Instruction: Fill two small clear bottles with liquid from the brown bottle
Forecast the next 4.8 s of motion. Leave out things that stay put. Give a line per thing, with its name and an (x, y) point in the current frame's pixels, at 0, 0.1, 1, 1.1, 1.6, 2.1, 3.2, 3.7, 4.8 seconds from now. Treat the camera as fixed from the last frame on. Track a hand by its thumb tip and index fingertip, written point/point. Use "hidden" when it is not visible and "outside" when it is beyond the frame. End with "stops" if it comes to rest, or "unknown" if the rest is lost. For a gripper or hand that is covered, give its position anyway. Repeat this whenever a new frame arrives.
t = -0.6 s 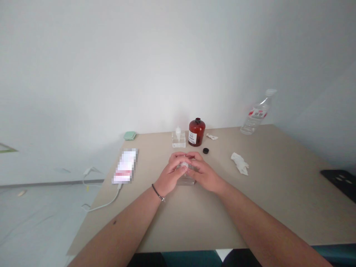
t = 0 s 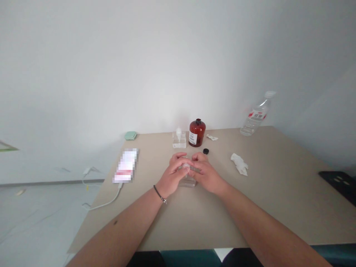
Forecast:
small clear square pump bottle: (187, 175) (187, 175) (182, 167) (182, 167) (178, 167) (178, 166) (179, 166) (183, 169) (179, 160)
crumpled white tissue: (240, 164) (240, 164) (240, 164) (240, 164) (240, 164) (236, 162) (176, 160) (175, 158) (188, 161)
left hand: (189, 166)/(192, 166) (189, 166)/(192, 166) (179, 173)/(172, 151) (176, 168)/(171, 150) (179, 171)/(168, 148) (181, 177)/(175, 153) (180, 178)/(177, 149) (187, 181)/(180, 152) (180, 165)/(173, 150)
right hand: (186, 169)/(182, 169) (185, 169)/(183, 169) (193, 164)/(187, 164) (192, 164)/(187, 166) (190, 164)/(186, 164) (239, 166)/(238, 158) (189, 162)/(182, 158) (186, 162)/(177, 159) (189, 160)/(184, 157)

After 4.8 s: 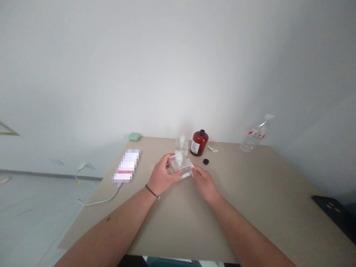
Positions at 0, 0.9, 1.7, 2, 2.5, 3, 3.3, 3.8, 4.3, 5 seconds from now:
small clear square pump bottle: (181, 166) (179, 163) (185, 170) (180, 164) (180, 164) (178, 163) (186, 170) (182, 165) (179, 163) (187, 170)
crumpled white tissue: (191, 168) (192, 166) (194, 161) (192, 163) (191, 169) (190, 167) (194, 163) (193, 163) (191, 166) (195, 160)
left hand: (181, 171)/(176, 156) (180, 168)/(173, 153) (183, 177)/(176, 155) (175, 163)/(174, 153) (184, 172)/(174, 155) (182, 168)/(171, 155) (190, 180)/(180, 160) (183, 170)/(176, 155) (184, 170)/(173, 156) (191, 180)/(182, 161)

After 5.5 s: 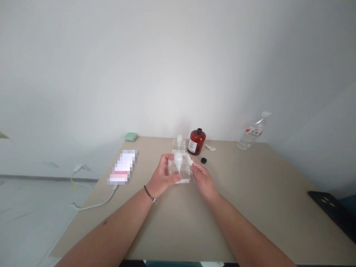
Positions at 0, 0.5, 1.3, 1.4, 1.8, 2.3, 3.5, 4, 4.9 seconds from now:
small clear square pump bottle: (180, 168) (178, 163) (181, 167) (176, 162) (183, 169) (179, 168) (176, 164) (164, 139) (165, 145)
crumpled white tissue: (189, 161) (190, 163) (191, 163) (187, 167) (193, 162) (190, 165) (190, 171) stops
left hand: (182, 176)/(174, 158) (184, 173)/(173, 156) (187, 177)/(175, 158) (182, 169)/(170, 156) (188, 179)/(178, 160) (184, 177)/(176, 159) (181, 173)/(172, 152) (143, 150)/(149, 150) (148, 150)/(154, 151)
right hand: (190, 163)/(183, 160) (191, 164)/(185, 158) (188, 163)/(182, 164) (186, 164)/(180, 165) (189, 162)/(183, 164) (188, 164)/(184, 163) (176, 155)/(174, 156) (164, 127)/(164, 128) (165, 137)/(166, 139)

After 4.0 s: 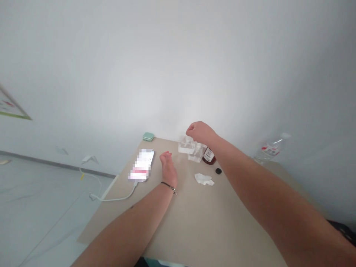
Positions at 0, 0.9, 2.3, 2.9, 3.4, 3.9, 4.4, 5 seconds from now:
brown bottle with white label: (209, 155) (209, 155) (209, 155) (209, 155) (209, 155) (214, 153) (213, 153) (202, 171)
black bottle cap: (219, 171) hidden (219, 171) (225, 169) (228, 166) (228, 166) (228, 166) (218, 169)
left hand: (166, 153)/(169, 154) (170, 153)/(174, 155) (189, 164)/(188, 168) (191, 166)/(190, 169) (207, 171)/(203, 156) (224, 154)/(213, 134) (223, 154)/(214, 135) (215, 175)/(198, 146)
right hand: (189, 134)/(187, 135) (184, 143)/(184, 145) (216, 170)/(217, 167) (222, 168)/(222, 166) (225, 164)/(226, 161) (226, 164)/(227, 160) (226, 164)/(227, 159) (216, 169)/(218, 169)

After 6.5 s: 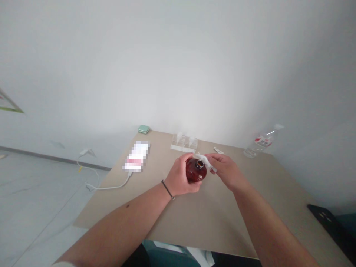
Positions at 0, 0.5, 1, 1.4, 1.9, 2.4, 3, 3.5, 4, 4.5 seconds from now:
crumpled white tissue: (206, 162) (192, 161) (190, 167) (219, 160) (224, 178) (224, 178) (224, 178) (224, 178) (224, 178) hidden
black bottle cap: hidden hidden hidden (209, 160) (210, 159) (202, 164) (200, 163) stops
left hand: (199, 182)/(192, 155) (199, 184)/(194, 154) (198, 185)/(193, 152) (199, 185)/(191, 153) (198, 185)/(191, 154) (199, 186)/(190, 154) (199, 186)/(191, 154) (199, 186)/(191, 155) (198, 186)/(192, 155) (202, 189)/(191, 156)
right hand: (206, 157)/(202, 162) (195, 160)/(197, 167) (196, 173)/(196, 178) (220, 164)/(222, 169) (208, 160)/(207, 158) (203, 164)/(197, 166) (199, 160)/(198, 158) (203, 167)/(195, 166) (192, 169)/(198, 163) (194, 159)/(202, 169)

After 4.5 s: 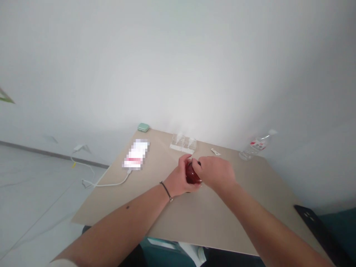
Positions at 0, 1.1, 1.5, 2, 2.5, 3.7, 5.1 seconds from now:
crumpled white tissue: hidden (190, 162) (199, 156) (206, 160) (209, 161) (218, 161) hidden
brown bottle with white label: (193, 173) (187, 160) (190, 162) (195, 168) (195, 170) (202, 175) (197, 163)
black bottle cap: (199, 164) (188, 146) (193, 150) (198, 154) (202, 157) (212, 158) (200, 142)
left hand: (200, 188)/(191, 156) (184, 155)/(189, 152) (193, 159)/(192, 154) (199, 168)/(190, 151) (202, 173)/(194, 151) (207, 187)/(201, 162) (199, 169)/(191, 155)
right hand: (194, 159)/(201, 169) (180, 178)/(183, 158) (186, 168)/(193, 151) (198, 168)/(202, 154) (203, 164)/(202, 157) (207, 164)/(207, 157) (217, 164)/(199, 154)

